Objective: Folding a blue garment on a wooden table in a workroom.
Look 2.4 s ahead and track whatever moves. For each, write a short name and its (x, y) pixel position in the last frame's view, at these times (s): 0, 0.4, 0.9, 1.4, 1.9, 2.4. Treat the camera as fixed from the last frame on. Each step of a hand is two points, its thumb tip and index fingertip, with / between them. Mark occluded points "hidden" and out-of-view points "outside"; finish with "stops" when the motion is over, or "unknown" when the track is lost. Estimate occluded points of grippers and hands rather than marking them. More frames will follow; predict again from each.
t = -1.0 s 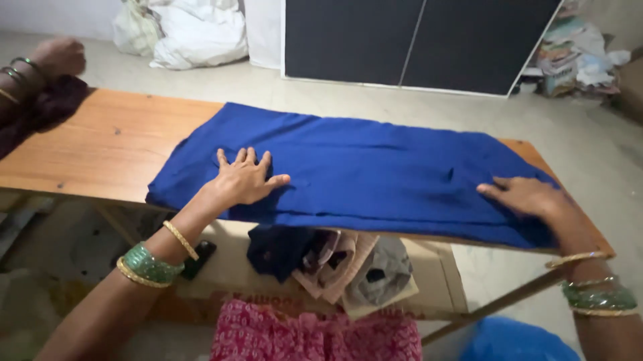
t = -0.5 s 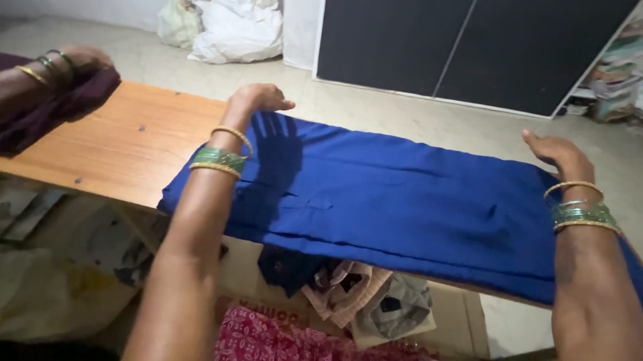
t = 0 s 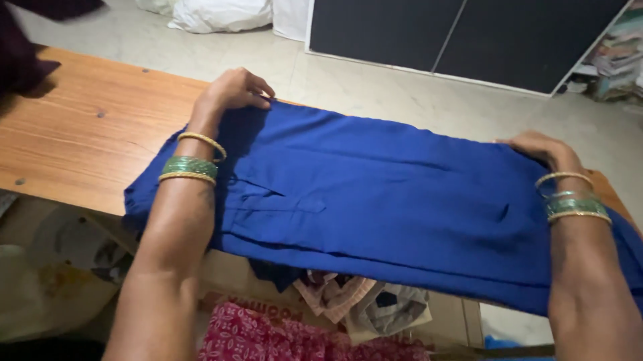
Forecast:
blue garment: (377, 201) (386, 195) (386, 197) (388, 195) (384, 216) (400, 233)
left hand: (266, 108)/(271, 94) (259, 104)/(261, 96) (260, 107)/(257, 93) (247, 109)/(254, 96) (228, 101)/(233, 96) (213, 160)/(231, 163)
right hand: (497, 136)/(504, 147) (532, 124)/(533, 106) (543, 114)/(538, 96) (562, 104)/(561, 77) (587, 102)/(580, 79) (598, 207)/(591, 183)

